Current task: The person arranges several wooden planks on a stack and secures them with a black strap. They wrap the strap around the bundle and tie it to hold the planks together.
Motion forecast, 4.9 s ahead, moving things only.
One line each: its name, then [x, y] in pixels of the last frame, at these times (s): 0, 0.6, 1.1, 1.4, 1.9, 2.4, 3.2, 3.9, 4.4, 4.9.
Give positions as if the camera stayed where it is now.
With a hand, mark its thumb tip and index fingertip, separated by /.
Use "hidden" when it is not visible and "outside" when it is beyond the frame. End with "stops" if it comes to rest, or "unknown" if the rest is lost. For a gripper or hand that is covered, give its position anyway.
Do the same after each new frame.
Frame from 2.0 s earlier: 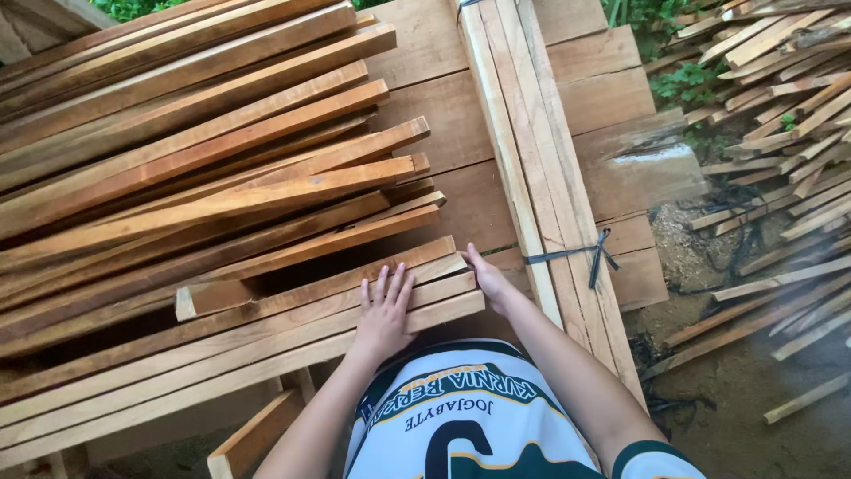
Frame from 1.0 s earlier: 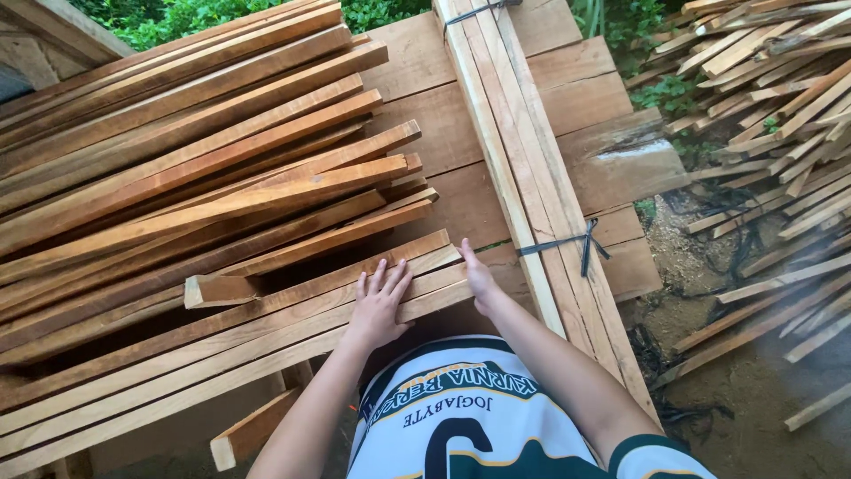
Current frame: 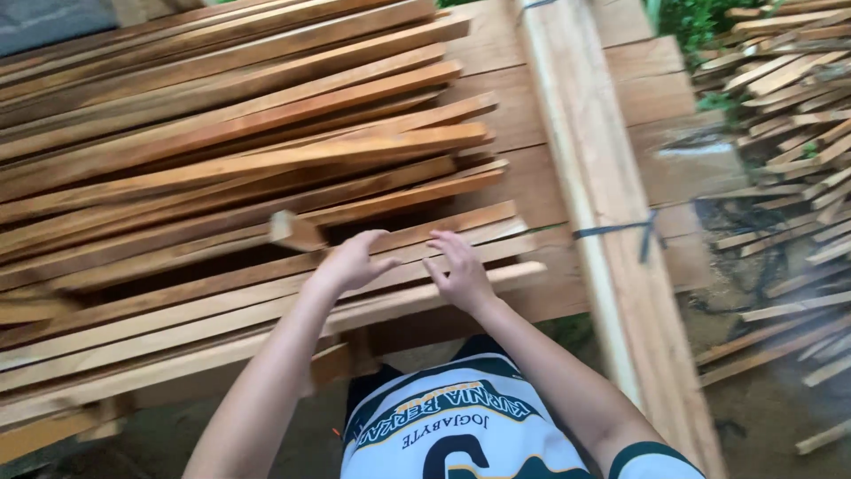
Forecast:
long pale wooden plank: [226, 351] [226, 351] [226, 351] [226, 351] [226, 351] [226, 351] [212, 353] [199, 353] [191, 353] [197, 347]
left hand: [393, 262]/[385, 235] [226, 335]/[207, 291] [211, 342]/[189, 298] [201, 345]/[177, 295] [201, 346]/[179, 300] [196, 348]/[171, 312] [177, 373]/[164, 351] [174, 373]/[161, 351] [164, 369]/[149, 355] [164, 370]/[153, 351]
right hand: [424, 262]/[427, 246] [352, 295]/[351, 263] [338, 287]/[353, 258] [226, 315]/[242, 277] [241, 335]/[229, 281] [216, 340]/[205, 301] [263, 347]/[248, 327] [232, 351]/[235, 333] [232, 347]/[230, 330] [244, 338]/[237, 325]

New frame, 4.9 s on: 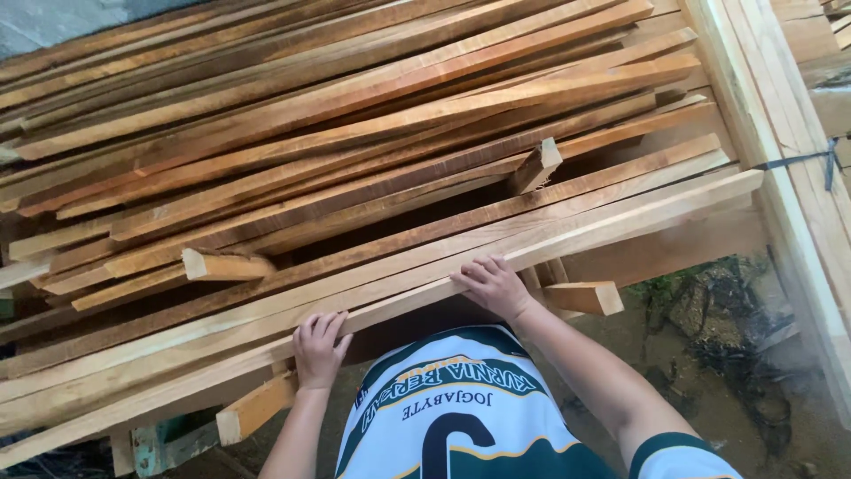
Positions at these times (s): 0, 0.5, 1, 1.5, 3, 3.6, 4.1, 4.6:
bundle of long wooden planks: [372, 278] [372, 278] [373, 281] [376, 285] [453, 248] [459, 243] [440, 253] [401, 282]
long pale wooden plank: [388, 307] [387, 308] [387, 299] [391, 300] [476, 263] [475, 259] [450, 274] [410, 304]
left hand: [352, 335]/[347, 314] [349, 334]/[348, 316] [352, 328]/[352, 302] [358, 327]/[348, 274] [601, 238]/[605, 184] [603, 236]/[606, 182] [607, 240]/[607, 184] [545, 240]/[525, 203]
right hand: [458, 287]/[454, 273] [458, 291]/[452, 275] [459, 289]/[449, 257] [467, 291]/[451, 238] [704, 153]/[681, 159] [700, 156]/[676, 158] [663, 190]/[659, 170] [585, 248]/[581, 231]

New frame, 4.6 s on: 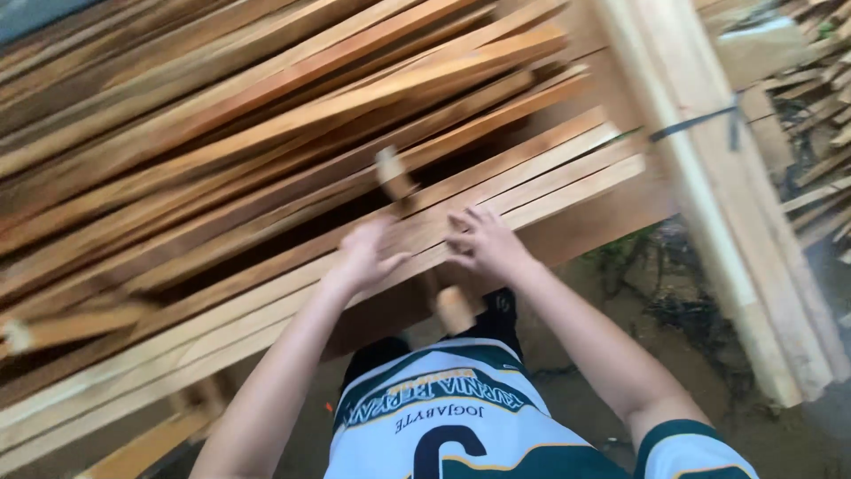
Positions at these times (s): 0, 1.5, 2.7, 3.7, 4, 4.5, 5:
bundle of long wooden planks: [266, 306] [266, 306] [298, 310] [285, 316] [278, 319] [287, 315] [292, 316]
long pale wooden plank: [279, 329] [279, 329] [308, 333] [297, 342] [293, 342] [302, 339] [307, 339]
left hand: [411, 253]/[391, 215] [284, 348]/[273, 301] [293, 354]/[277, 304] [271, 360]/[294, 365] [264, 336]/[278, 323] [263, 334]/[282, 323] [277, 333]/[288, 323]
right hand: [448, 260]/[446, 241] [290, 281]/[301, 247] [271, 301]/[308, 277] [247, 304]/[288, 281] [252, 308]/[283, 291] [255, 308]/[287, 275] [264, 308]/[291, 273]

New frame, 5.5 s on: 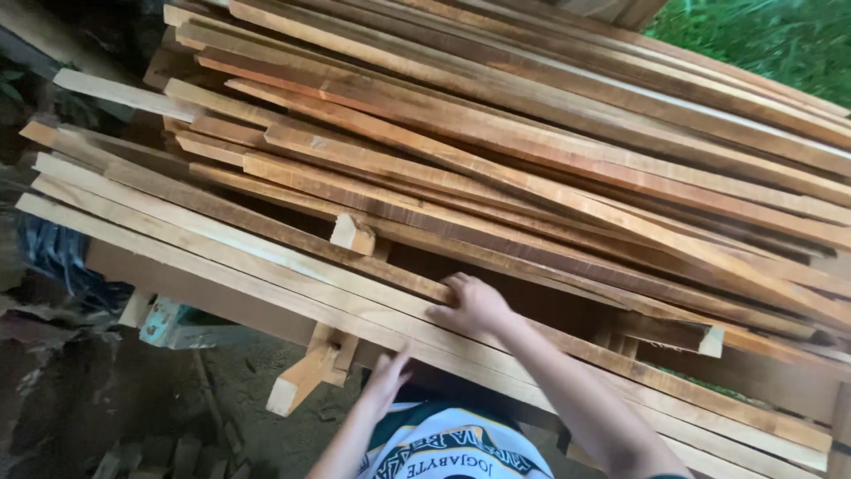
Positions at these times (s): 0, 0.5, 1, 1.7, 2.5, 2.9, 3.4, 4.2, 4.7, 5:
bundle of long wooden planks: [425, 323] [425, 323] [398, 318] [390, 323] [411, 316] [409, 315] [428, 319] [417, 335] stops
long pale wooden plank: [415, 347] [415, 347] [389, 340] [387, 348] [408, 344] [401, 337] [418, 345] [411, 357] stops
left hand: [410, 346]/[406, 362] [259, 345]/[254, 327] [217, 288]/[255, 288] [199, 284]/[248, 285] [223, 281]/[256, 284] [304, 296]/[312, 306] [324, 401]/[333, 411] [394, 339]/[406, 331] [403, 332]/[404, 331] [402, 332]/[405, 332]
right hand: [428, 311]/[449, 282] [285, 286]/[289, 250] [258, 229]/[305, 244] [219, 217]/[281, 226] [287, 225]/[325, 242] [338, 301]/[342, 282] [379, 283]/[412, 289] [371, 292]/[401, 291] [372, 299]/[411, 291] [388, 300]/[410, 299]

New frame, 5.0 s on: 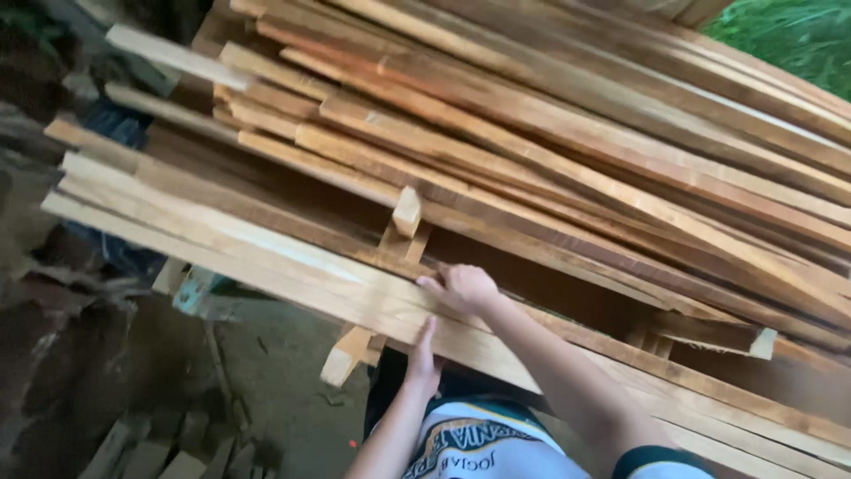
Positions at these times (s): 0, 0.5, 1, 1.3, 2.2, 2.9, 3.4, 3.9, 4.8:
bundle of long wooden planks: [439, 319] [434, 313] [432, 311] [415, 309] [439, 308] [436, 328] [415, 339] [413, 331] [389, 305]
long pale wooden plank: [428, 342] [423, 336] [418, 335] [401, 334] [428, 333] [424, 354] [404, 362] [401, 354] [377, 333]
left hand: [432, 313]/[432, 314] [390, 371]/[396, 369] [324, 289]/[337, 284] [325, 288]/[333, 283] [321, 298]/[291, 303] [293, 325]/[284, 266] [255, 315]/[248, 254] [251, 313]/[244, 261] [84, 253]/[98, 252]
right hand: [424, 281]/[441, 282] [409, 285]/[410, 261] [317, 230]/[345, 247] [303, 233]/[340, 244] [324, 296]/[338, 230] [321, 327]/[337, 244] [266, 305]/[304, 238] [270, 309]/[302, 240] [229, 272]/[219, 255]

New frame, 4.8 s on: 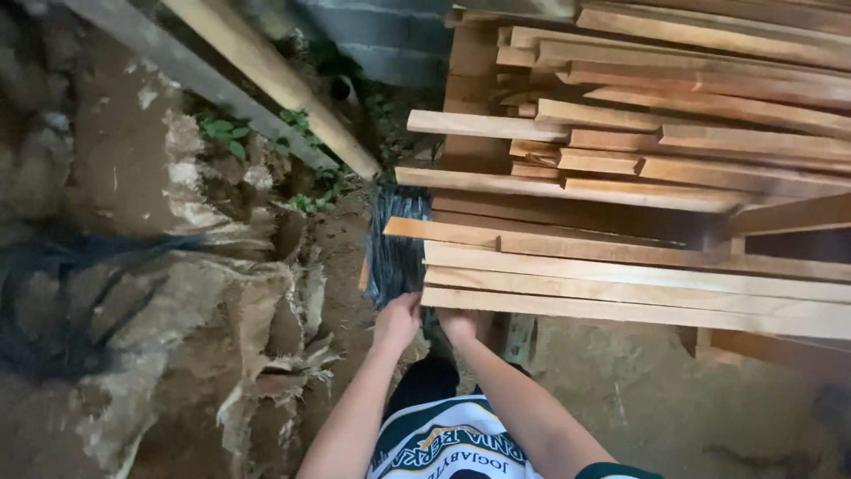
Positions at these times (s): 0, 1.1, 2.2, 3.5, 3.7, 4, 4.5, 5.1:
black strap: hidden [544, 209] hidden [598, 248] [601, 243] [621, 279] [598, 266] [609, 255]
left hand: [421, 305]/[423, 301] [427, 299]/[417, 303] [539, 303]/[537, 293] [619, 259]/[627, 263] [627, 250]/[635, 260] [665, 271]/[668, 274] [648, 234]/[633, 218] [624, 213]/[611, 203]
right hand: [468, 298]/[455, 285] [586, 220]/[587, 217] [562, 233]/[567, 243] [639, 216]/[620, 205] [609, 249]/[596, 241] [611, 239]/[601, 240] [594, 243]/[594, 242] [597, 242]/[599, 250]

